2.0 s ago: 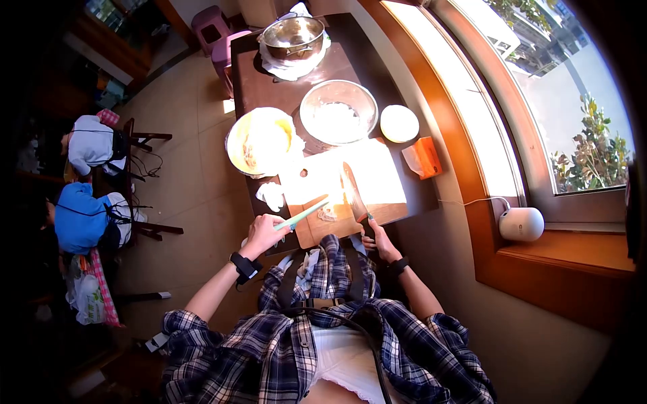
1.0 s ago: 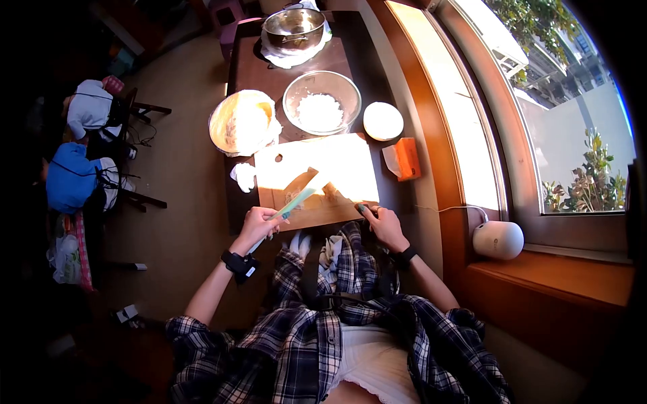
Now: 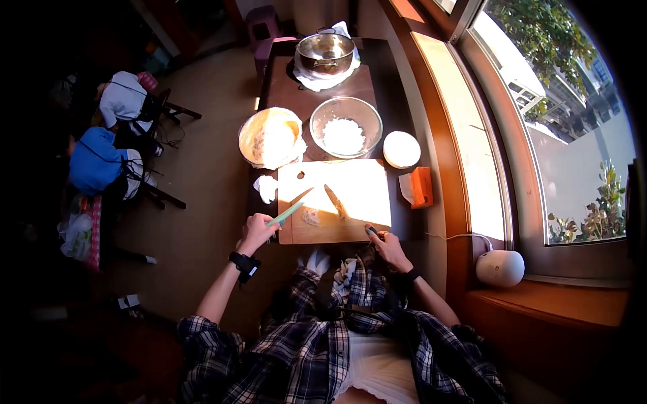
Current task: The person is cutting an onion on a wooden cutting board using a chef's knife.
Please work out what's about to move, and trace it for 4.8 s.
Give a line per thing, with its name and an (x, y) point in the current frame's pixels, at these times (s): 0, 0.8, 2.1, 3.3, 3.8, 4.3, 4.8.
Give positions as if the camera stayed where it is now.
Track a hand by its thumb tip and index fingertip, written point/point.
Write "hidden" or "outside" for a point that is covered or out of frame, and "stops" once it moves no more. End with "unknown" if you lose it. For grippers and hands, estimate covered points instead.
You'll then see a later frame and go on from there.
chef's knife with dark handle: (359, 220) (377, 227) (384, 243) (385, 230) (392, 237) (379, 225) (374, 227)
mint green silicone spatula: (279, 218) (305, 218) (317, 218) (317, 218) (318, 220) (305, 216) (302, 222)
left hand: (279, 222)/(277, 223) (300, 223)/(297, 222) (308, 221)/(306, 219) (312, 220)/(316, 228) (314, 223)/(318, 231) (298, 222)/(299, 229) (297, 228)/(298, 233)
right hand: (369, 228)/(376, 241) (389, 238)/(394, 245) (399, 256)/(400, 271) (403, 242)/(397, 251) (408, 254)/(401, 263) (392, 232)/(391, 236) (389, 233)/(392, 239)

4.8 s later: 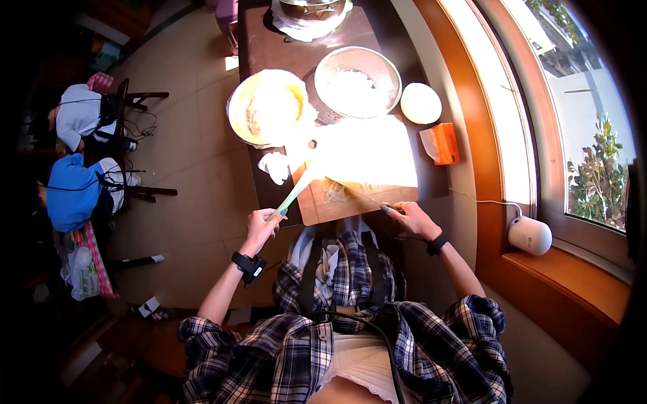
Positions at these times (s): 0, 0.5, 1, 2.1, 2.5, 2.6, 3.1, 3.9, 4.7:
chef's knife with dark handle: (370, 200) (378, 202) (381, 210) (393, 216) (381, 210) (375, 213) (376, 203) (356, 197) (356, 196)
mint green silicone spatula: (286, 203) (293, 199) (300, 198) (309, 186) (299, 187) (297, 190) (296, 204) (302, 201) (303, 200)
left hand: (281, 211)/(284, 215) (288, 207)/(289, 211) (293, 203)/(292, 206) (303, 196)/(298, 199) (297, 191)/(292, 194) (292, 193)/(289, 196) (288, 211)/(287, 216) (294, 212)/(294, 215) (296, 209)/(297, 212)
right hand: (386, 208)/(392, 212) (396, 214)/(402, 224) (399, 226)/(400, 236) (406, 232)/(412, 234) (397, 227)/(403, 237) (391, 224)/(396, 235) (389, 220)/(388, 235) (363, 211)/(362, 220) (363, 213)/(363, 220)

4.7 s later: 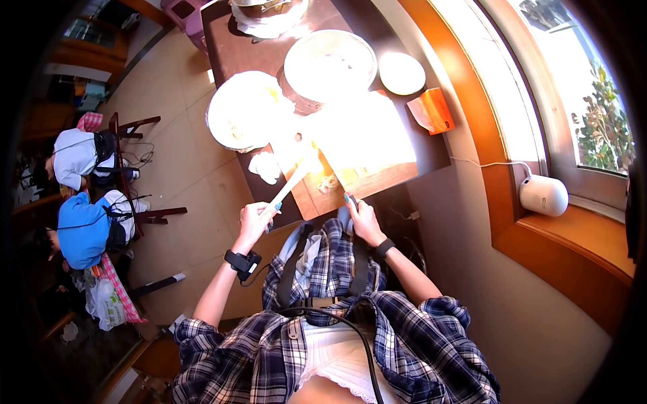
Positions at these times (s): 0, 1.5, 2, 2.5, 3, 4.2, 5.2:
chef's knife with dark handle: (338, 182) (344, 181) (351, 179) (342, 179) (353, 176) (342, 180) (341, 176)
mint green silicone spatula: (280, 196) (278, 199) (279, 198) (280, 200) (302, 207) (280, 205) (283, 203)
left hand: (275, 206)/(277, 209) (275, 209)/(277, 212) (275, 208)/(278, 211) (276, 211)/(278, 213) (295, 214)/(296, 219) (274, 215)/(278, 220) (277, 214)/(280, 218)
right hand: (346, 198)/(351, 205) (350, 196)/(352, 200) (356, 190)/(355, 204) (350, 192)/(354, 206) (361, 184)/(355, 200) (349, 194)/(353, 210) (346, 191)/(349, 206)

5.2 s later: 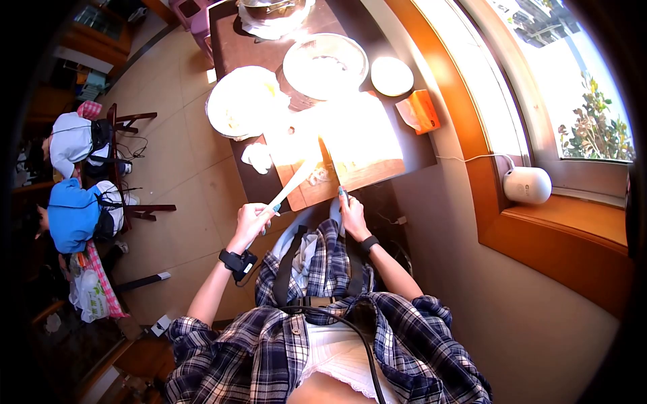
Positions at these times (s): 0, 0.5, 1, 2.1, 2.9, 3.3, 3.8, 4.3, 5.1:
chef's knife with dark handle: (336, 175) (336, 175) (344, 169) (340, 178) (359, 173) (348, 168) (346, 164) (339, 177) (366, 193)
mint green silicone spatula: (279, 198) (275, 199) (273, 197) (288, 198) (294, 193) (300, 190) (282, 185) (282, 193) (281, 187)
left hand: (272, 208)/(275, 213) (268, 209)/(271, 213) (268, 208)/(271, 212) (275, 208)/(274, 206) (282, 205)/(280, 204) (292, 198)/(294, 204) (275, 198)/(276, 199) (279, 197)/(275, 193) (275, 193)/(272, 192)
right hand: (340, 189)/(342, 205) (342, 188)/(346, 202) (349, 181)/(352, 197) (349, 194)/(346, 210) (367, 183)/(361, 200) (361, 180)/(352, 198) (359, 176)/(356, 190) (350, 194)/(365, 188) (379, 219)/(395, 212)

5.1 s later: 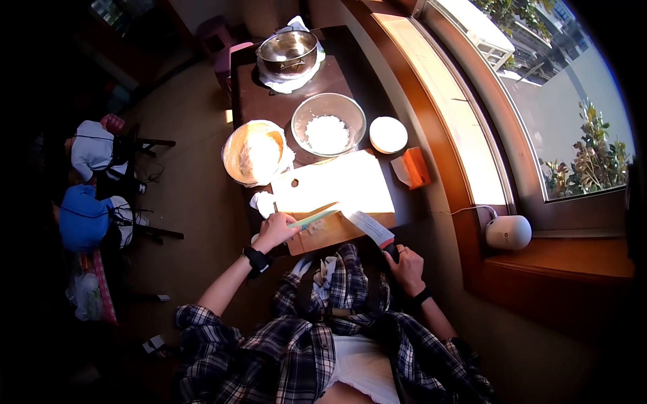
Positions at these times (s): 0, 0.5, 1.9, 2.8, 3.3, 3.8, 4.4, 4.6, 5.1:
chef's knife with dark handle: (374, 230) (376, 237) (384, 228) (375, 226) (341, 222) (362, 222) (341, 225) stops
mint green silicone spatula: (304, 221) (311, 222) (298, 220) (278, 225) (285, 233) (288, 235) (293, 234) (294, 232) (294, 229)
left hand: (299, 226)/(295, 226) (303, 225)/(299, 227) (288, 226)/(285, 219) (279, 228)/(277, 224) (280, 239)/(277, 237) (286, 238)/(284, 237) (284, 243)/(283, 241) (286, 242)/(285, 240) (289, 238)/(286, 236)
right hand: (386, 251)/(398, 246) (387, 259)/(400, 252) (401, 249)/(408, 245) (386, 238)/(384, 244) (353, 237)/(353, 248) (366, 231)/(363, 240) (348, 239)/(344, 243) stops

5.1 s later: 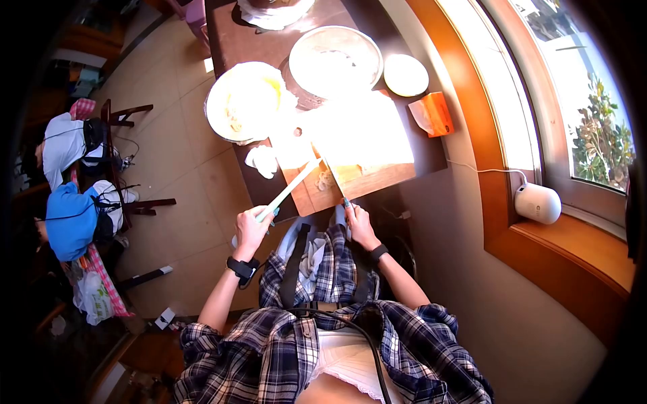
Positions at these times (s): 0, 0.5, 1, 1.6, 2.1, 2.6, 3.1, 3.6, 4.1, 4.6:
chef's knife with dark handle: (337, 184) (336, 183) (334, 184) (346, 184) (340, 197) (345, 192) (331, 179) (335, 178) (356, 175) (345, 175)
mint green silicone spatula: (279, 199) (278, 203) (277, 204) (287, 204) (287, 180) (282, 167) (265, 193) (266, 203) (272, 207) (285, 213)
left hand: (273, 211)/(270, 208) (272, 212)/(270, 210) (270, 215)/(268, 212) (280, 219)/(279, 212) (278, 182)/(274, 167) (278, 167)/(270, 156) (260, 205)/(266, 205) (262, 216)/(267, 216) (267, 216)/(271, 217) (274, 222)/(277, 224)
right hand: (345, 203)/(345, 211) (347, 200)/(347, 211) (343, 203)/(341, 210) (355, 199)/(364, 197) (354, 216)/(368, 210) (362, 211)/(363, 225) (346, 196)/(345, 214) (348, 196)/(347, 211) (364, 188)/(360, 202) (360, 187)/(360, 203)

